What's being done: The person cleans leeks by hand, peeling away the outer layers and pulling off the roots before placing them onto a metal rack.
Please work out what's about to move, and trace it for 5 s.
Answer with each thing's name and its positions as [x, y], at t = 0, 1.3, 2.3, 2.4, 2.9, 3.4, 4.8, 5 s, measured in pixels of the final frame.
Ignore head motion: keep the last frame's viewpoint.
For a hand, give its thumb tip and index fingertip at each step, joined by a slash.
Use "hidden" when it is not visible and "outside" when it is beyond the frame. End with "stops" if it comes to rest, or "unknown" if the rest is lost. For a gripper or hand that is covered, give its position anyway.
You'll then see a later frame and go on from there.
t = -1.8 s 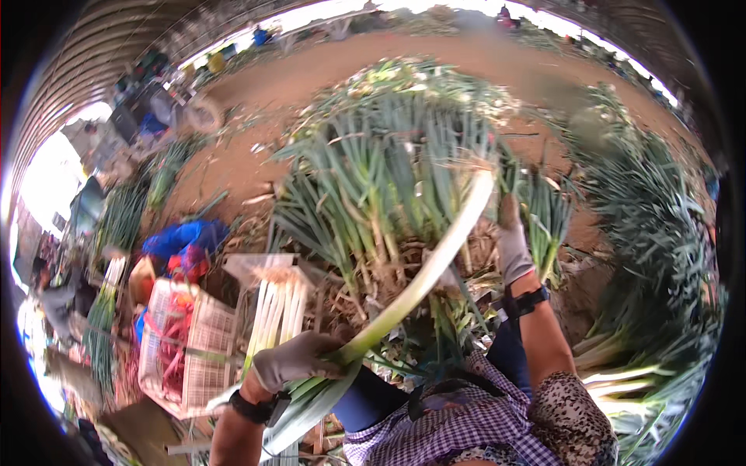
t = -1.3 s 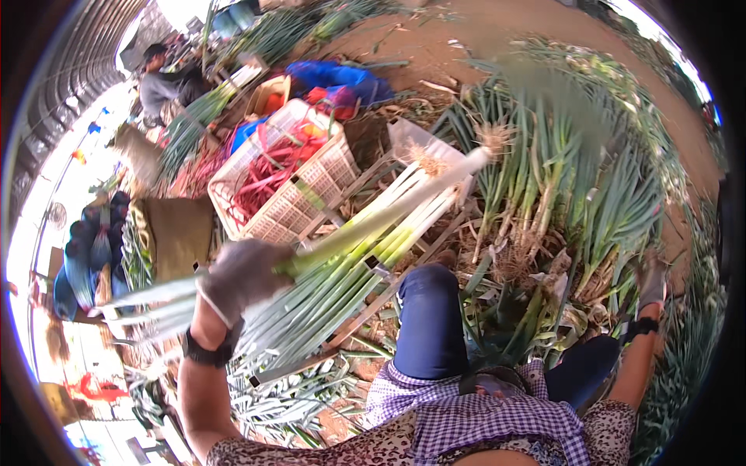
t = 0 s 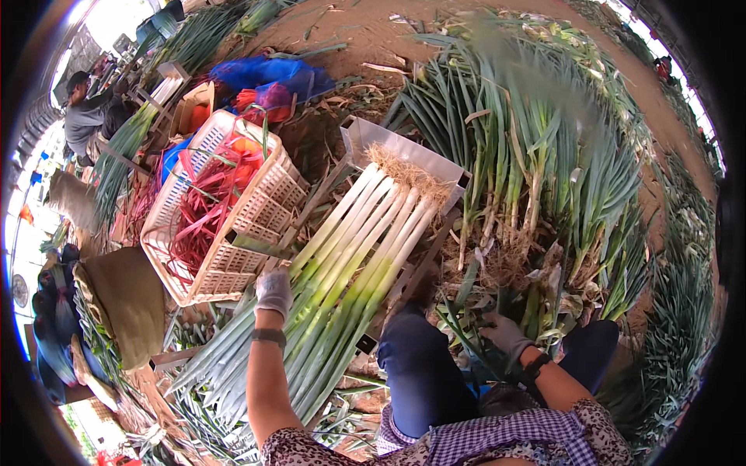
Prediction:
peeled leek with long white stalk: [303, 261] [299, 241] stops
left hand: [280, 283]/[281, 270] [278, 287]/[271, 282] [549, 303]/[552, 286] [552, 304]/[555, 286] [549, 308]/[549, 292] [547, 312]/[547, 295] stops
right hand: [482, 331]/[486, 316] [469, 331]/[472, 321] [510, 326]/[514, 307] [519, 327]/[520, 318] [510, 308]/[515, 286] [517, 287]/[516, 286] [550, 273]/[556, 274] [536, 257]/[547, 253]

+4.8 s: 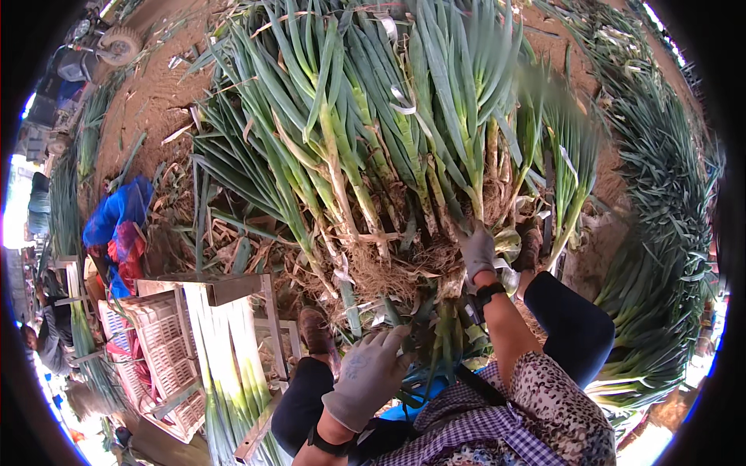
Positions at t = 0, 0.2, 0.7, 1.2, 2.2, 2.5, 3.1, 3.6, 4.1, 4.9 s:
leek with thick green stem: [417, 181] [417, 181] [407, 179] [436, 168] [401, 182] [401, 182] [401, 182] [401, 182] hidden hidden
leek with ragged brown skin: hidden hidden hidden hidden [423, 178] [437, 166] [460, 157] [451, 190] [401, 187] [401, 187]
left hand: [413, 356]/[406, 329] [415, 360]/[410, 332] [417, 358]/[414, 331] [416, 352]/[412, 329] [420, 350]/[415, 325] [416, 346]/[409, 323] [419, 343]/[416, 319] [434, 337]/[423, 314] [430, 345]/[424, 322] [431, 348]/[429, 321]
right hand: [450, 230]/[463, 222] [420, 226]/[435, 208] [412, 238]/[417, 227] [436, 232]/[440, 209] [426, 237]/[432, 229] [447, 222]/[442, 211] [505, 232]/[487, 226] [497, 272]/[470, 260] [460, 214]/[465, 204] [446, 216]/[446, 213]

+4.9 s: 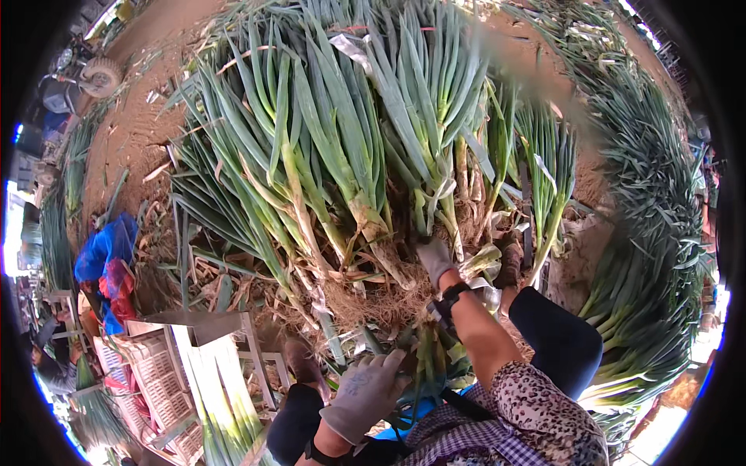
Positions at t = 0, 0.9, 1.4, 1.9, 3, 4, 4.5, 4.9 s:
large leek with fanned leaves: [443, 178] [443, 178] [443, 178] [415, 181] [298, 316] [273, 322] [307, 322] [269, 310]
long outer leek leaf: hidden hidden hidden hidden hidden [198, 386] [231, 385] [281, 400]
left hand: [396, 382]/[391, 356] [384, 381]/[377, 355] [386, 377]/[377, 354] [392, 365]/[385, 344] [260, 362]/[267, 332] [236, 391]/[235, 357] [264, 371]/[255, 345] [224, 357]/[222, 341]
right hand: [407, 246]/[407, 242] [396, 225]/[411, 212] [392, 222]/[399, 202] [411, 244]/[426, 208] [386, 393]/[382, 356] [298, 411]/[293, 376] [300, 406]/[298, 381] [362, 408]/[367, 394]

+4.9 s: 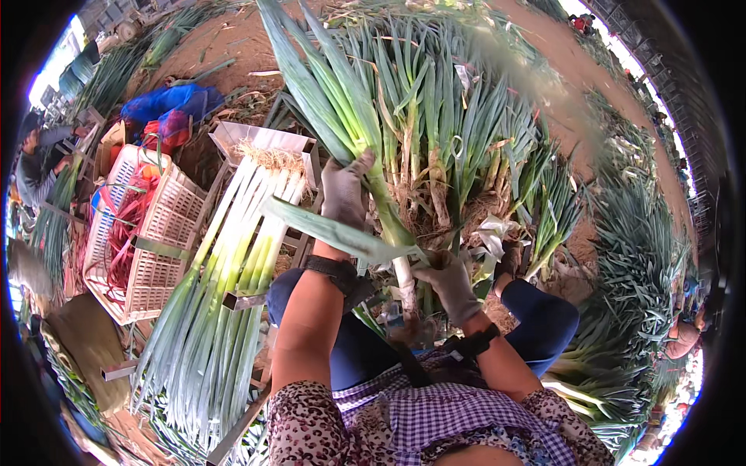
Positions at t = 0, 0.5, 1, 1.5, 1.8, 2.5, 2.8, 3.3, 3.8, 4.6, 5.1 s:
large leek with fanned leaves: [373, 172] [358, 178] [350, 176] [344, 177] [348, 182] [347, 192] [344, 181] [353, 179] [339, 181] [338, 152] [366, 165]
long outer leek leaf: [344, 236] [332, 252] [423, 258] hidden hidden hidden hidden hidden hidden hidden hidden
left hand: [363, 151]/[364, 145] [352, 154]/[348, 146] [338, 159]/[335, 144] [322, 154]/[343, 145] [326, 156]/[351, 141] [322, 169]/[363, 149] [327, 166]/[358, 150] [324, 155]/[338, 143] [310, 158]/[322, 149] [351, 136]/[356, 140] [381, 148]/[381, 154]
right hand: [414, 265]/[423, 255] [399, 273]/[400, 266] [410, 232]/[412, 222] [379, 234]/[386, 222] [389, 226]/[392, 221] [370, 220]/[370, 217] [406, 300]/[411, 295] [377, 215]/[387, 189] [384, 243]/[389, 212] [430, 241]/[411, 242] [454, 257]/[437, 252]

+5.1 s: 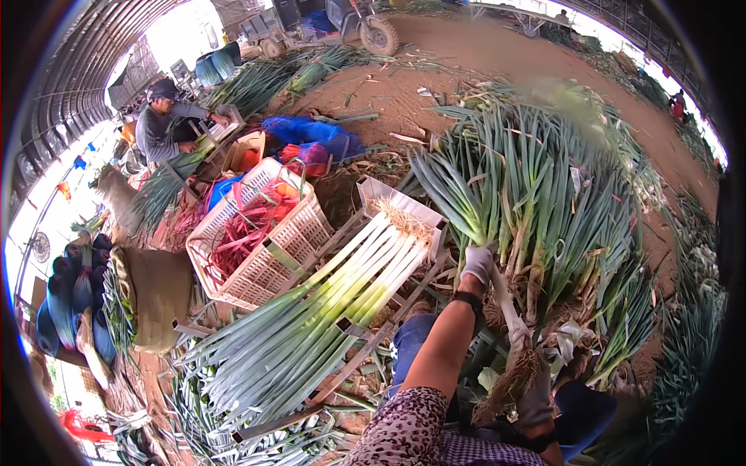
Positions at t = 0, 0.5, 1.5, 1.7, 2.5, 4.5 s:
large leek with fanned leaves: [481, 250] [442, 232] [402, 216] [404, 215] [405, 219] [383, 238]
pale strip of leek skin: [521, 347] [512, 360] [494, 385] [499, 383] hidden hidden
left hand: [496, 238]/[495, 243] [445, 224]/[441, 227] [408, 201]/[414, 200] [405, 203]/[414, 206] [404, 213]/[407, 215] [392, 230]/[390, 232]
right hand: [530, 347]/[518, 339] [541, 392]/[535, 390] [515, 394]/[518, 391] [520, 370]/[523, 360] [529, 321]/[532, 308] [515, 409]/[525, 385]

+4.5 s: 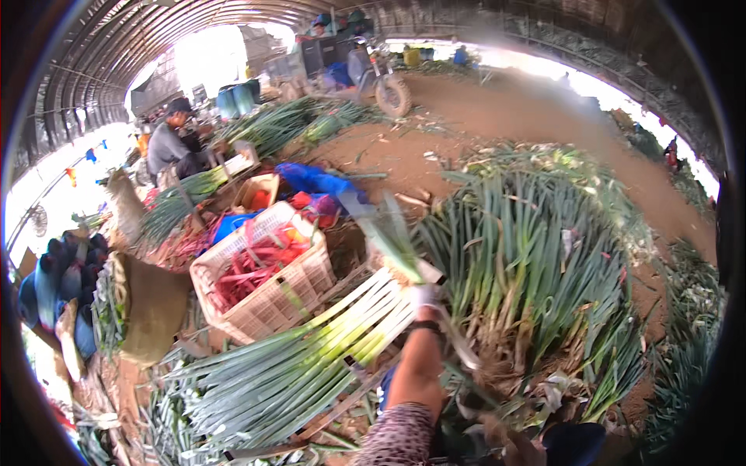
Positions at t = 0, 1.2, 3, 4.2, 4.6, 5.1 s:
large leek with fanned leaves: [422, 288] [588, 264] [456, 293] [307, 297] [346, 314] [347, 313]
left hand: [431, 282]/[429, 284] [579, 300]/[577, 275] [456, 327]/[459, 307] [285, 300]/[291, 293] [331, 324]/[331, 318] [342, 325]/[337, 319]
right hand: [515, 442]/[528, 420] [602, 279]/[612, 247] [609, 328]/[608, 320] [349, 321]/[347, 314] [350, 331]/[343, 323] [374, 300]/[371, 291]

